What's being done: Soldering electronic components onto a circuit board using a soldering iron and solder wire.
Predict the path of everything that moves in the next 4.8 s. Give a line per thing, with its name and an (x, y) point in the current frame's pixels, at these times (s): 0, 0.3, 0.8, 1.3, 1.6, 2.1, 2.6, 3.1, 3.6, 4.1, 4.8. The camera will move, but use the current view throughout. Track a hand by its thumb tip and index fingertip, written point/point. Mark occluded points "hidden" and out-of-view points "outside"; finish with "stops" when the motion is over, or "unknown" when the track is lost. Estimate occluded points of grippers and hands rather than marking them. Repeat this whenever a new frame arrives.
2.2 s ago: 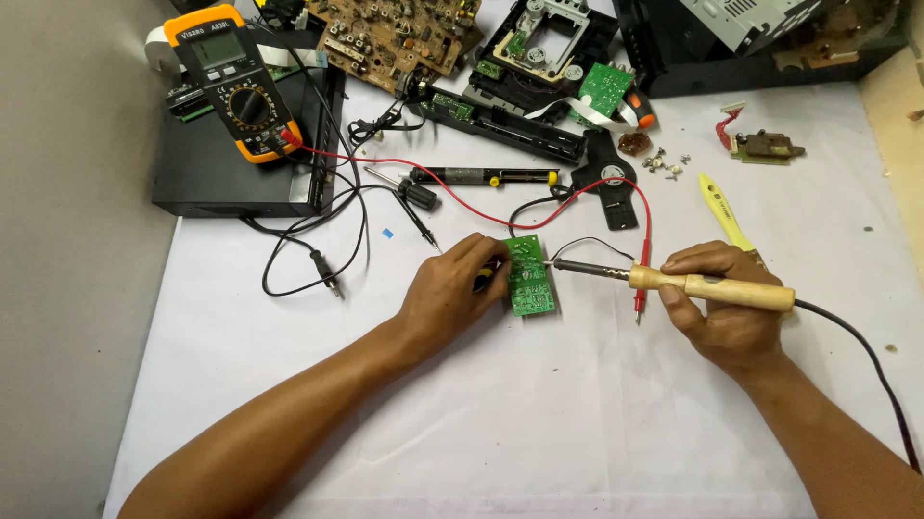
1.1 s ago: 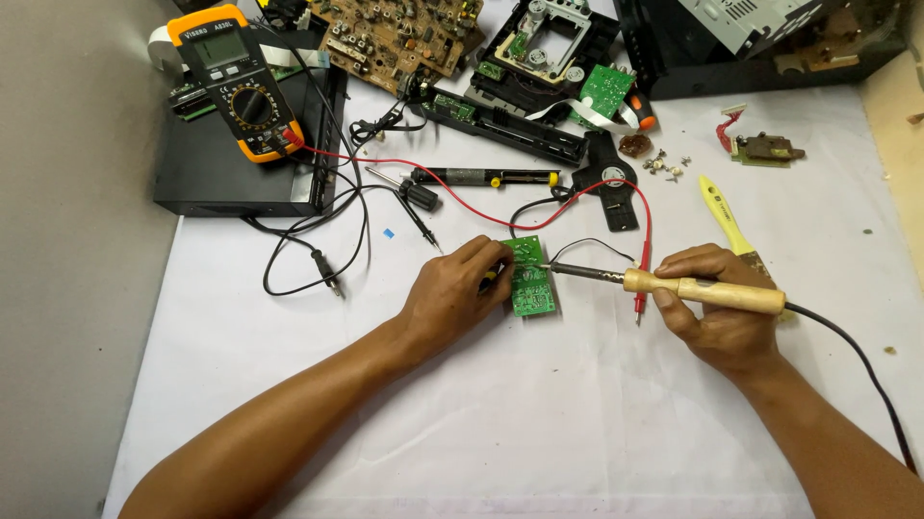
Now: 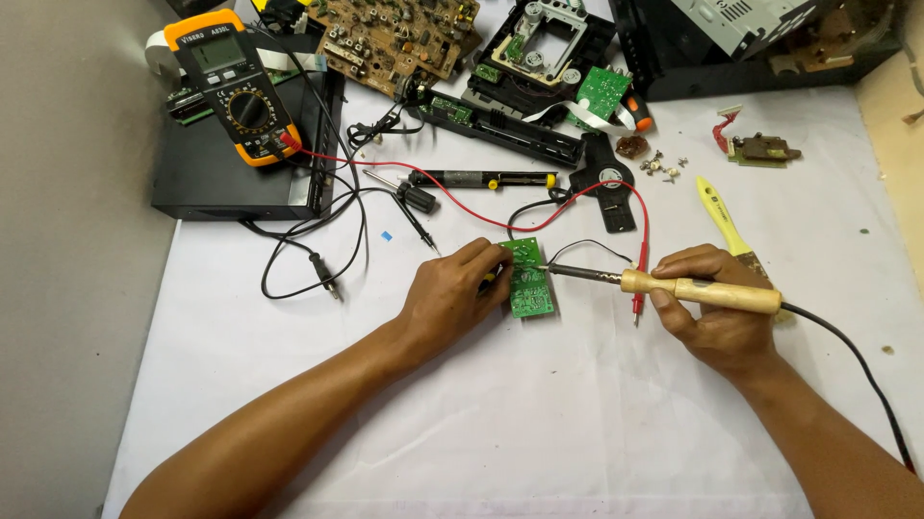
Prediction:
wooden-handled soldering iron: (660, 285) (660, 285) (683, 268) (683, 268) (682, 269) (679, 269) (783, 203) (749, 192) (739, 187) (728, 189) (783, 180)
blue and yellow solder wire spool: (487, 280) (487, 280) (452, 252) (451, 261) (441, 251) (452, 266) (465, 275) stops
left hand: (507, 268)/(508, 261) (507, 269)/(508, 261) (486, 237)/(485, 239) (465, 230)/(470, 244) (478, 233)/(485, 236) (497, 255)/(499, 249) (501, 264)/(510, 255) (504, 267)/(511, 257) (500, 264)/(504, 258) stops
right hand: (654, 287)/(668, 273) (655, 288)/(669, 274) (687, 270)/(700, 256) (687, 269)/(698, 256) (684, 270)/(696, 257) (683, 271)/(694, 258) (787, 200)/(808, 198) (742, 197)/(758, 184) (736, 192)/(748, 178) (725, 193)/(740, 180) (791, 180)/(797, 173)

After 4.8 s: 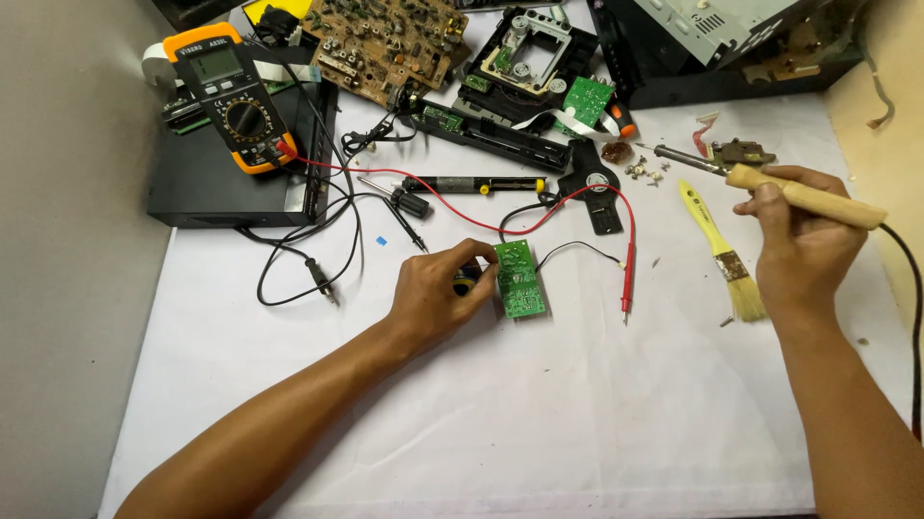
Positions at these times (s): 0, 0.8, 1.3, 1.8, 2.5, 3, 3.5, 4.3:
wooden-handled soldering iron: (759, 182) (668, 257) (652, 270) (646, 274) stops
right hand: (766, 181)/(772, 175) (675, 253)/(674, 249) (652, 270)/(654, 262) (648, 277)/(649, 263) stops

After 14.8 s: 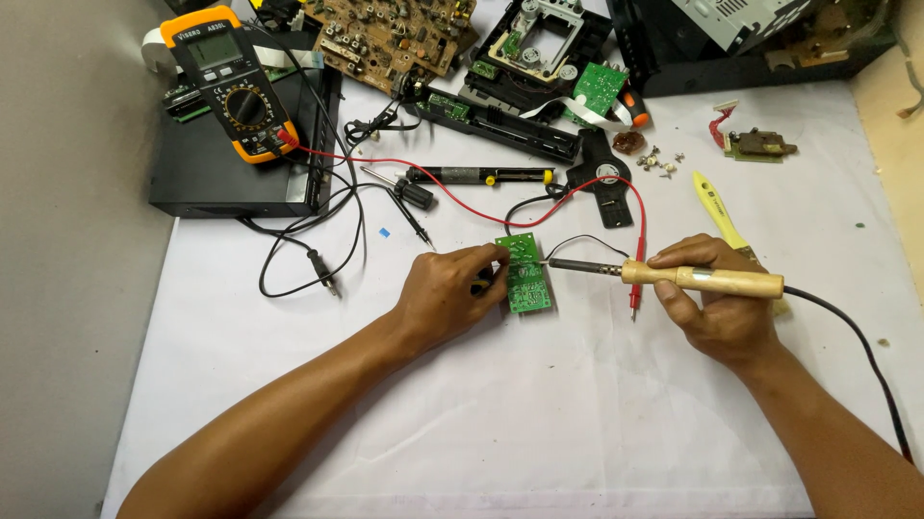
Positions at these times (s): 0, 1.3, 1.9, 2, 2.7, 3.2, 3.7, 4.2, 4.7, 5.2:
wooden-handled soldering iron: (658, 275) (657, 280) (676, 269) (692, 259) (695, 251) (688, 249) (767, 196) (734, 187) (725, 178) (783, 172)
blue and yellow solder wire spool: (481, 283) (479, 282) (476, 278) (475, 291) (471, 314) (469, 331) (443, 273) stops
small green circuit board with black wires: (523, 274) (523, 274) (523, 274) (523, 274) (511, 273) (493, 285) stops
left hand: (503, 268)/(504, 263) (502, 266)/(505, 260) (500, 267)/(503, 259) (505, 283)/(513, 276) (506, 309)/(524, 312) (502, 309)/(503, 309) (472, 261)/(470, 257) (469, 259)/(465, 256) stops
right hand: (660, 281)/(660, 264) (658, 286)/(661, 266) (681, 275)/(681, 258) (698, 262)/(700, 246) (702, 254)/(705, 241) (703, 248)/(698, 242) (786, 190)/(785, 189) (733, 186)/(750, 179) (723, 175)/(739, 170) (801, 167)/(801, 168)

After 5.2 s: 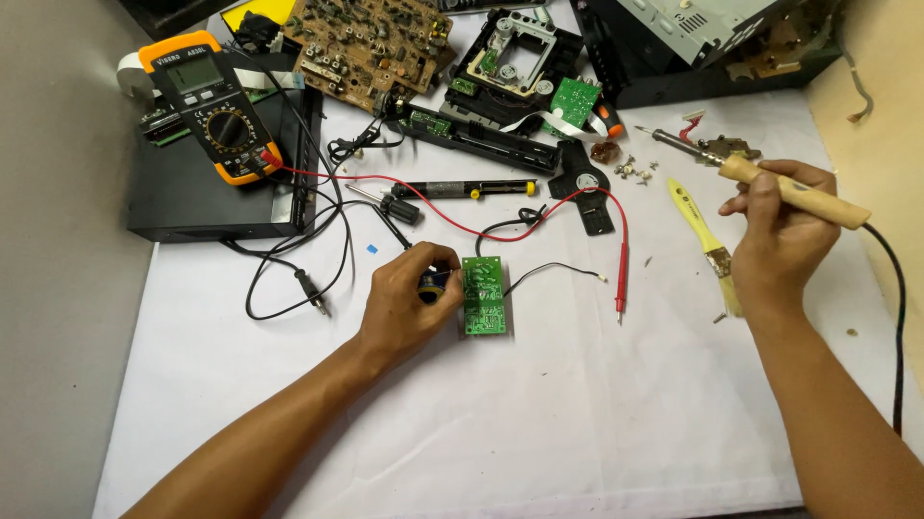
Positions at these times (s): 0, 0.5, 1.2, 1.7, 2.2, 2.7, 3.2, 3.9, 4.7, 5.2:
wooden-handled soldering iron: (752, 176) (732, 192) (632, 261) (622, 274) (617, 278) stops
left hand: (456, 273)/(452, 269) (457, 283)/(459, 279) (461, 289)/(463, 286) (459, 290)/(463, 285) (455, 294)/(461, 288) (455, 293)/(463, 287) (467, 291)/(465, 283) stops
right hand: (768, 171)/(769, 172) (780, 185)/(738, 195) (650, 251)/(641, 256) (636, 266)/(629, 268) (631, 274)/(625, 270) stops

